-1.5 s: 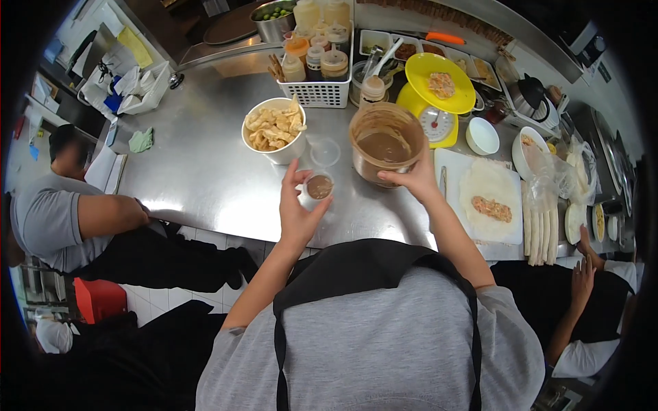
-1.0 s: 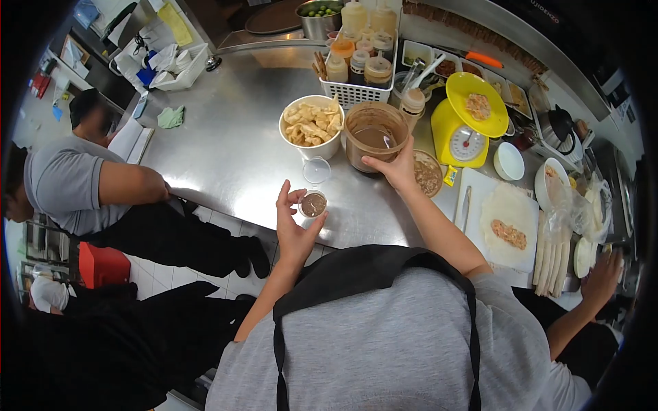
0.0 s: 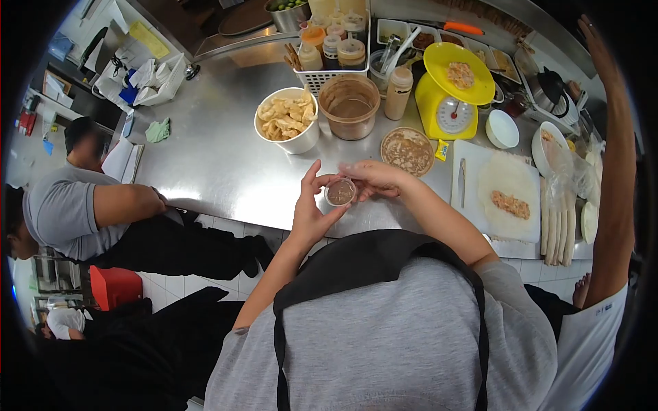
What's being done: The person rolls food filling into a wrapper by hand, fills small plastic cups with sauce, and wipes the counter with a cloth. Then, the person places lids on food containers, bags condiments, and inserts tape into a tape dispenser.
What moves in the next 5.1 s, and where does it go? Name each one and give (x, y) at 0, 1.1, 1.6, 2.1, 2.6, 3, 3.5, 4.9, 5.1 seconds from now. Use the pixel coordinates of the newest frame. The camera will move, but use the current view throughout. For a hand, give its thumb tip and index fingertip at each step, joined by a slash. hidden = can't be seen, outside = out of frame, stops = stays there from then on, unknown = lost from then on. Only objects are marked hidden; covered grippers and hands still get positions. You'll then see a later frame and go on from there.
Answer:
small plastic sauce cup: (340, 193) (366, 196) (342, 182) stops
small clear cup lid: (342, 189) (367, 193) (342, 180) stops
green cleaning cloth: (157, 130) (157, 130) (157, 130) (157, 130) (160, 133) (227, 161) (259, 188) (252, 180) (252, 180)
white paper bowl of fried food: (287, 119) (287, 119) (287, 119) (287, 119) (287, 119) (287, 119) (272, 126) (225, 126) (223, 125)
left hand: (348, 207)/(316, 162) (361, 186)/(352, 174) (305, 174)/(293, 163) (181, 136)/(164, 137) (173, 128)/(168, 131) (235, 149)/(235, 156) (242, 127)/(244, 128) (201, 134)/(200, 133) (197, 140)/(182, 134)
right hand: (340, 162)/(334, 182) (353, 171)/(361, 175) (358, 199)/(355, 180) (289, 206)/(288, 198) (267, 190)/(272, 182) (240, 177)/(251, 160) (286, 205)/(290, 187) (324, 181)/(331, 171) (386, 179)/(393, 175)

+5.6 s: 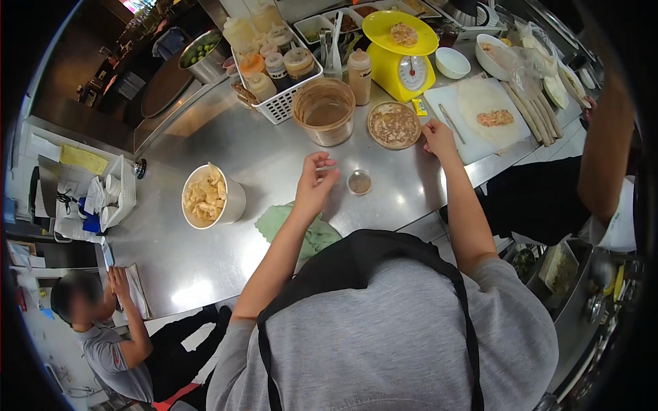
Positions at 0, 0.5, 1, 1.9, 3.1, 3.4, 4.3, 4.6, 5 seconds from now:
small plastic sauce cup: (359, 183) (359, 183) (359, 183) (359, 183) (359, 183) (347, 186) (194, 260) (176, 244) (173, 242)
small clear cup lid: (359, 181) (359, 181) (359, 181) (359, 181) (359, 181) (347, 184) (192, 258) (174, 243) (171, 241)
green cleaning cloth: (288, 228) (288, 228) (288, 228) (288, 228) (390, 151) (366, 153) (293, 194) (259, 202) (217, 213)
round sauce-smeared tub lid: (394, 125) (396, 125) (398, 103) (322, 110) (316, 105) stops
left hand: (336, 171)/(326, 154) (372, 123)/(364, 124) (337, 141)/(290, 123) (339, 142)/(283, 116) (365, 199)/(344, 146) (354, 202)/(332, 154) (203, 255)/(170, 257) (180, 246)/(151, 248) (181, 314)/(163, 321)
right hand: (422, 127)/(424, 133) (421, 126)/(425, 131) (425, 116)/(432, 109) (338, 144)/(325, 129) (384, 154)/(379, 146) (370, 176)/(366, 169) (291, 218)/(281, 205) (254, 224)/(244, 207) (217, 238)/(202, 223)

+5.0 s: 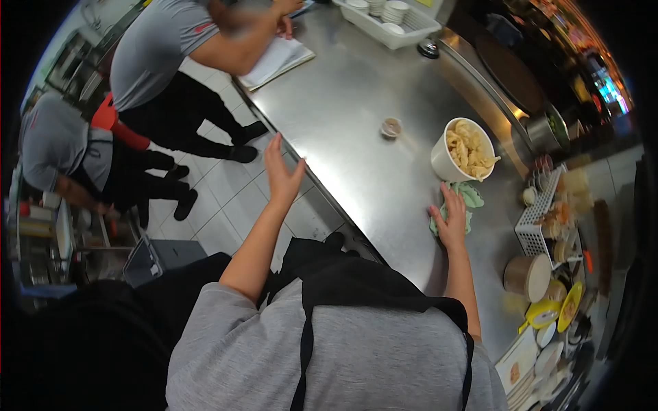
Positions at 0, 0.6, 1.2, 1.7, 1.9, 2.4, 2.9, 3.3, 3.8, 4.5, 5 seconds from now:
small plastic sauce cup: (391, 128) (391, 128) (391, 128) (391, 128) (391, 128) (391, 128) (391, 128) (393, 122) (386, 94) hidden hidden
small clear cup lid: (392, 126) (392, 126) (392, 126) (392, 126) (392, 126) (392, 126) (392, 126) (394, 121) (390, 92) hidden hidden
green cleaning cloth: (460, 208) (412, 156) (416, 160) (415, 157) (418, 160) (418, 160) (418, 160) (418, 160) (418, 160) (418, 160) (412, 159)
small clear plastic bag: hidden hidden hidden hidden (360, 14) (376, 127) (363, 130) (350, 106) (366, 105) (365, 99) (360, 92)
left hand: (303, 160)/(281, 135) outside outside unknown
right hand: (431, 208)/(442, 186) (376, 156)/(389, 141) (381, 141)/(400, 136) (385, 135)/(403, 134) (405, 125)/(417, 132) (381, 130)/(384, 125) (386, 144)/(391, 139) (386, 129)/(395, 119) (386, 98)/(397, 90) (361, 111)/(368, 102) (394, 143)/(401, 133)

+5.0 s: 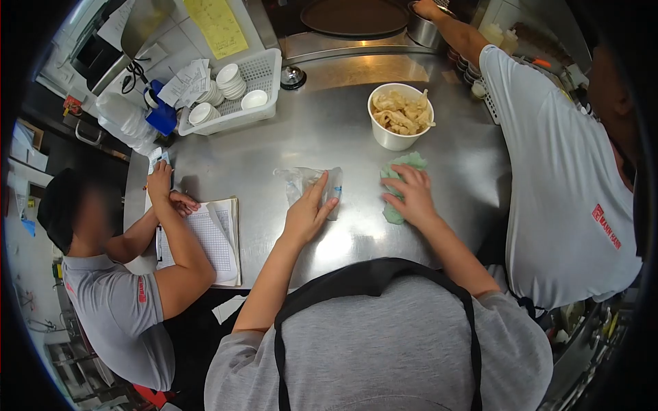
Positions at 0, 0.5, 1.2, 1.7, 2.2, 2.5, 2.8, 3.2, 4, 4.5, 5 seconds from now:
green cleaning cloth: (403, 185) (424, 188) stops
left hand: (337, 200)/(324, 172) (321, 198)/(320, 202) unknown
right hand: (386, 197)/(381, 184) (436, 129)/(429, 131) (366, 256)/(360, 249) (366, 256)/(360, 248) (339, 304)/(340, 300) (369, 291)/(374, 285) (357, 265)/(363, 257) (336, 232)/(342, 228) (332, 211)/(337, 208) (330, 212)/(334, 209) (335, 230)/(339, 225)

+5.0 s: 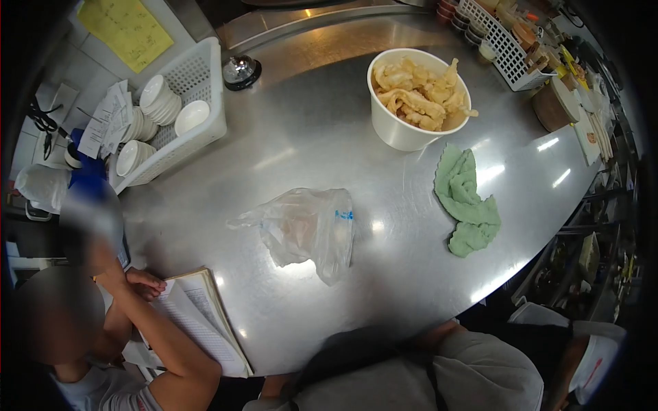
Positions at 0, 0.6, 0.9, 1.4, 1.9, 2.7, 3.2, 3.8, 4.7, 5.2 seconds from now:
large clear round lid: hidden (420, 344) (436, 326) (466, 348) (454, 340) (466, 373) (485, 396) (498, 400) (502, 410) outside
right hand: (345, 260)/(347, 251) (459, 342)/(460, 325) (485, 297)/(502, 253) (486, 307)/(488, 302) (469, 295)/(471, 295) (477, 326)/(486, 335) (499, 364)/(506, 361) (507, 393)/(513, 380) (509, 400)/(515, 404) (510, 406)/outside

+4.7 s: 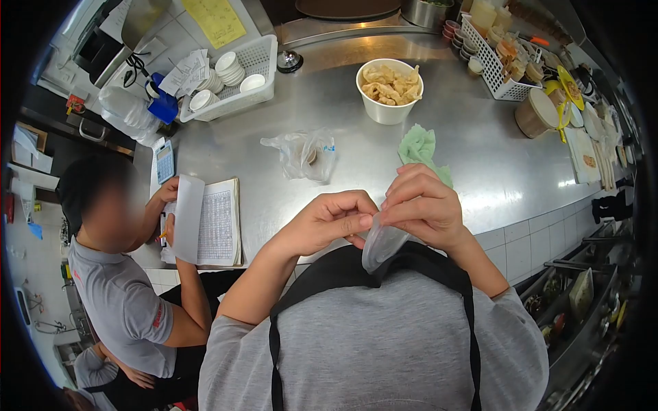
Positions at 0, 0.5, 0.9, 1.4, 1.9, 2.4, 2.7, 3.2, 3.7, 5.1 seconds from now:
large clear round lid: (383, 241) (379, 245) (382, 193) (369, 187) (382, 214) (373, 214) (372, 213) (373, 214) (375, 214) (378, 222)
left hand: (370, 215)/(376, 220) (373, 227)/(371, 232) (383, 210)/(377, 213) (382, 205)/(368, 208) (379, 202)/(380, 189) (367, 194)/(370, 175) (367, 194)/(370, 176) (369, 194)/(373, 179) (372, 196)/(375, 184) (372, 215)/(376, 217)
right hand: (385, 225)/(382, 216) (388, 235)/(381, 229) (390, 212)/(386, 200) (391, 207)/(387, 202) (392, 188)/(389, 181) (380, 186)/(377, 173) (380, 184)/(376, 174) (382, 187)/(375, 177) (383, 190)/(378, 181) (382, 220)/(380, 210)

